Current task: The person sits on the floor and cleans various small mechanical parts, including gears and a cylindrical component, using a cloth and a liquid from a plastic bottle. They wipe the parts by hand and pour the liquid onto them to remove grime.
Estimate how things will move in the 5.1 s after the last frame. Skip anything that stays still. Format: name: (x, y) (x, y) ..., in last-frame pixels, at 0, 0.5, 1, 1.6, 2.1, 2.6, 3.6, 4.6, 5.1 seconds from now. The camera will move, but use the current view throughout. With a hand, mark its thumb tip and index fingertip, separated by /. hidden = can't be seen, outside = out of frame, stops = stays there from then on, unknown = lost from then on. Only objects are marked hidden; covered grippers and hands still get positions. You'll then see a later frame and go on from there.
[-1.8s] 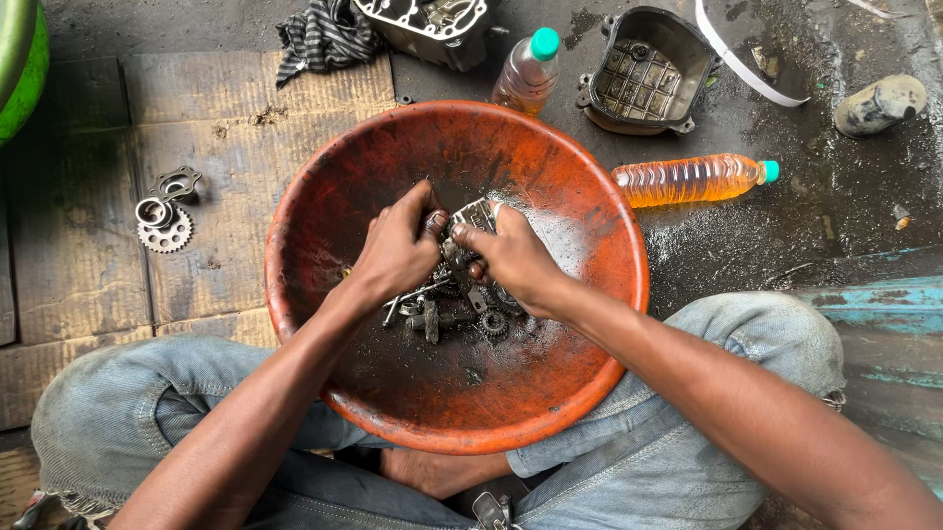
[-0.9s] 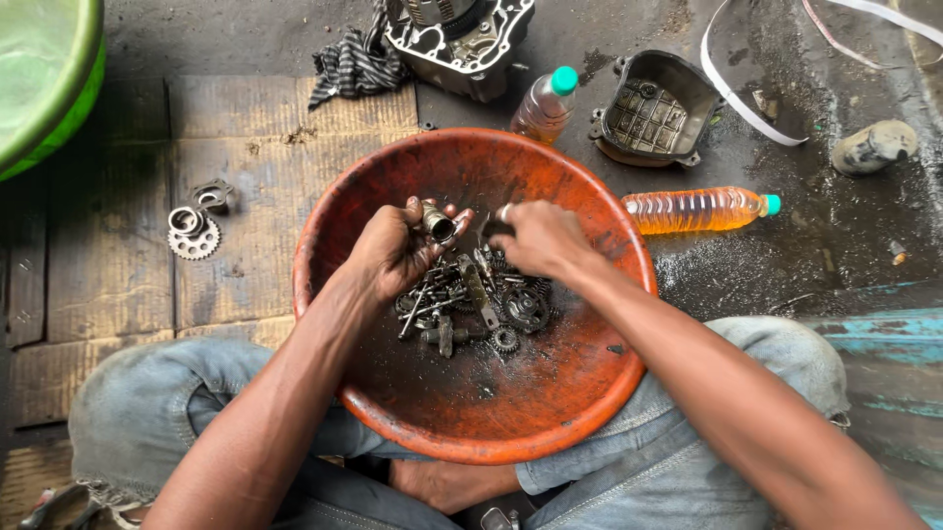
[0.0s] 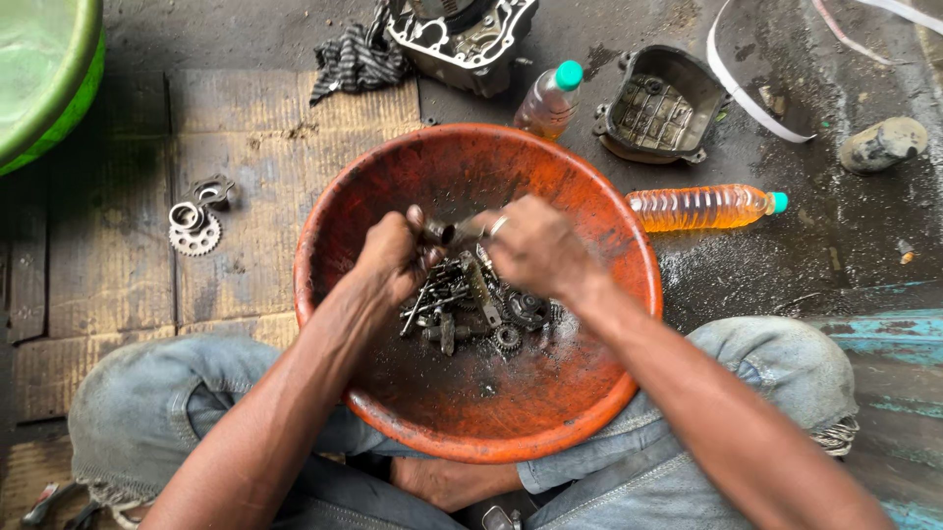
small dark scrubbing cloth: (469, 231) (474, 223) (480, 214) (441, 209) (480, 189) (491, 223) hidden hidden hidden
left hand: (415, 203)/(430, 217) (411, 205)/(420, 206) (425, 219)/(428, 213) (441, 232)/(453, 222) (435, 222)/(443, 218) (423, 222)/(432, 216) (428, 217)/(438, 220) (416, 224)/(425, 212) (421, 224)/(429, 207)
right hand: (488, 238)/(473, 228) (500, 249)/(487, 238) (490, 225)/(473, 207) (434, 237)/(430, 208) (482, 212)/(476, 200) (495, 242)/(486, 227) (492, 249)/(479, 224) (453, 237)/(437, 223) (449, 238)/(447, 225)

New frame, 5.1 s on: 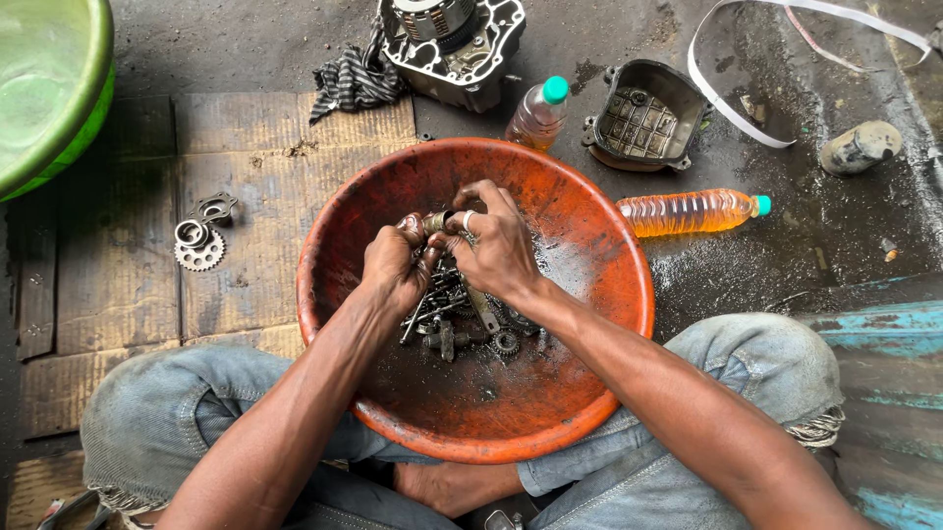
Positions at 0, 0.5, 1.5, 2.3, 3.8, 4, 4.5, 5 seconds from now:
hollow metal cylinder: (429, 224) (426, 224) (449, 206) (464, 206) (449, 216) (450, 225) (452, 225) (444, 213)
left hand: (420, 229)/(428, 213) (419, 223)/(427, 212) (419, 201)/(416, 191) (434, 195)/(441, 211) (438, 218)/(431, 213) (439, 221)/(435, 219) (433, 219)/(434, 218) (424, 207)/(422, 213)
right hand: (448, 240)/(445, 228) (444, 244)/(445, 229) (449, 227)/(454, 215) (438, 222)/(451, 214) (477, 226)/(477, 195) (473, 233)/(473, 221) (502, 213)/(478, 210) (521, 193)/(501, 190)

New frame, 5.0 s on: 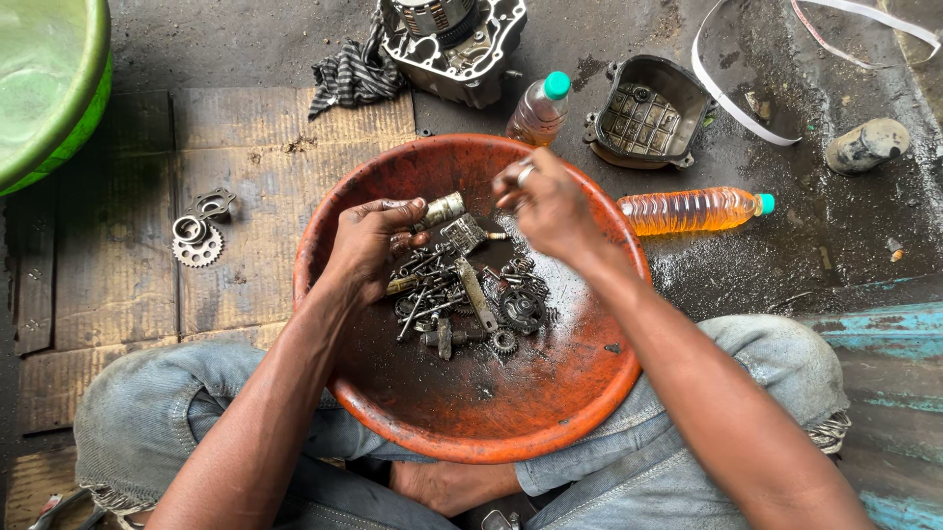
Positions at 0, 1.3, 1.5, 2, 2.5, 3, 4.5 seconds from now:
hollow metal cylinder: (441, 211) (423, 236) (421, 231) (422, 221) (428, 214) (440, 227) (439, 224)
small dark scrubbing cloth: (463, 233) (464, 232) (464, 243) (469, 238) (482, 185) (475, 212) (457, 202)
left hand: (421, 205)/(419, 211) (412, 204)/(425, 216) (406, 201)/(424, 210) (401, 195)/(420, 206) (426, 216)/(435, 213) (465, 244)/(452, 244) (469, 240)/(459, 230)
right hand: (519, 191)/(499, 187) (477, 250)/(469, 213) (477, 263)/(474, 230) (480, 251)/(487, 240) (477, 207)/(485, 190) (467, 222)/(467, 190) (457, 216)/(453, 194)

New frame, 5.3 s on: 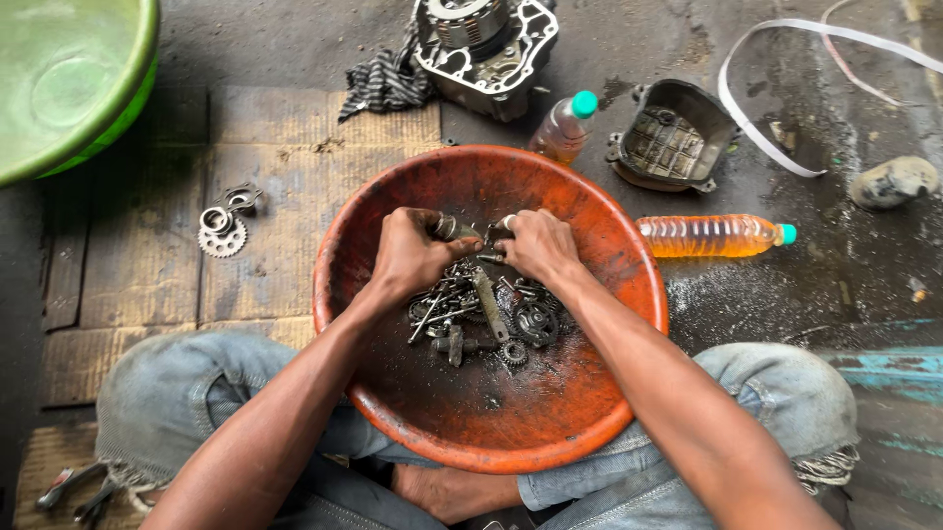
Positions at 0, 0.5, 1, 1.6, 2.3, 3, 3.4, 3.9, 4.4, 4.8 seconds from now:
hollow metal cylinder: (449, 228) (430, 237) (433, 233) (458, 243) (451, 230) (480, 230) (486, 227) (504, 223) (490, 236) (501, 239)
small dark scrubbing cloth: (497, 234) (465, 237) (458, 233) (477, 235) (502, 253) (526, 271) stops
left hand: (468, 246)/(461, 242) (455, 255)/(442, 254) (457, 254)/(450, 255) (489, 271)/(477, 259) (467, 243)/(460, 243) (469, 252)/(487, 237) (461, 272)/(495, 233) (458, 271)/(492, 230) (477, 308)/(495, 254) (441, 293)/(482, 237)
right hand: (495, 247)/(499, 235) (482, 238)/(465, 227) (476, 245)/(464, 230) (499, 237)/(474, 225) (472, 275)/(469, 226) (508, 238)/(490, 216) (530, 228)/(499, 218) (540, 224)/(511, 216) (524, 242)/(495, 227) (522, 246)/(512, 248)

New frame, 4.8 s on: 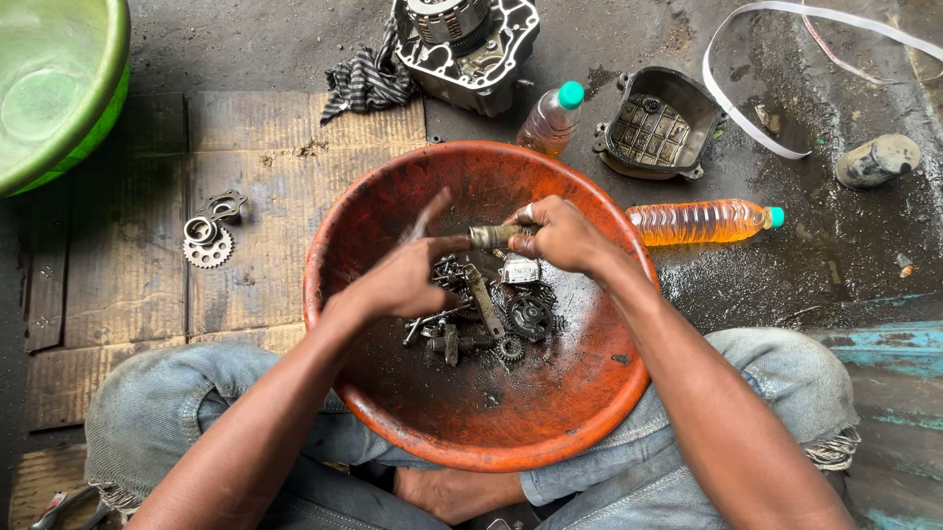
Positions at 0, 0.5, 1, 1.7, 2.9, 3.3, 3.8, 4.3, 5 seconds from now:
hollow metal cylinder: (495, 237) (474, 232) (471, 230) (465, 235) (482, 215) (479, 219) (483, 213) (472, 227) (478, 220)
left hand: (435, 293)/(475, 236) (462, 271)/(493, 229) (466, 253)/(491, 220) (420, 185)/(498, 229) (461, 235)/(493, 218) (461, 237)/(493, 218) (452, 226)/(493, 211) (468, 239)/(490, 229) (446, 205)/(501, 218)
right hand: (516, 244)/(506, 246) (529, 226)/(490, 205) (522, 223)/(490, 203) (501, 226)/(482, 214) (499, 215)/(490, 201) (500, 213)/(493, 204) (512, 208)/(491, 196) (498, 216)/(487, 202) (506, 217)/(488, 203)

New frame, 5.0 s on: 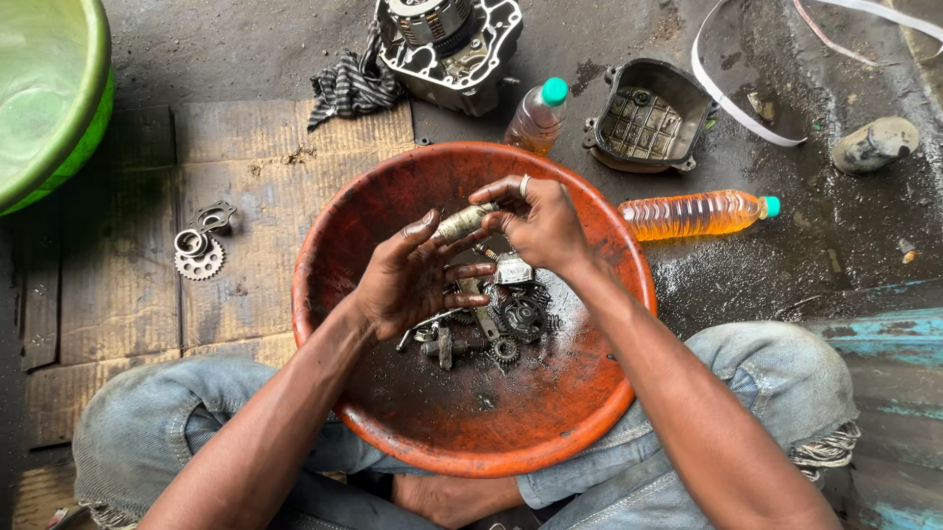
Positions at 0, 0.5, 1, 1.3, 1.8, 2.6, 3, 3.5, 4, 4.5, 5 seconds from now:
hollow metal cylinder: (463, 224) (474, 221) (495, 201) (460, 230) (458, 229) (405, 237) (405, 230) (421, 230) (419, 217) (427, 221) (394, 227)
flat metal strip: (482, 312) (482, 312) (482, 312) (482, 312) (482, 312) (471, 305) (478, 260) (461, 246) (446, 233) (461, 236) hidden
left hand: (427, 211)/(486, 221) (442, 238)/(475, 228) (431, 277)/(461, 226) (455, 277)/(482, 231) (463, 287)/(478, 235) (394, 216)/(419, 226) (387, 208)/(398, 222) (393, 209)/(426, 218) (396, 218)/(406, 203) (410, 227)/(414, 199) (413, 231)/(430, 214)
right hand: (493, 219)/(474, 206) (491, 221)/(483, 202) (513, 196)/(505, 179) (475, 223)/(470, 209) (481, 221)/(470, 209) (474, 314)/(501, 292) (482, 257)/(493, 254) (459, 255)/(461, 242) (462, 245)/(470, 230) (461, 248)/(459, 259) (435, 256)/(434, 276)

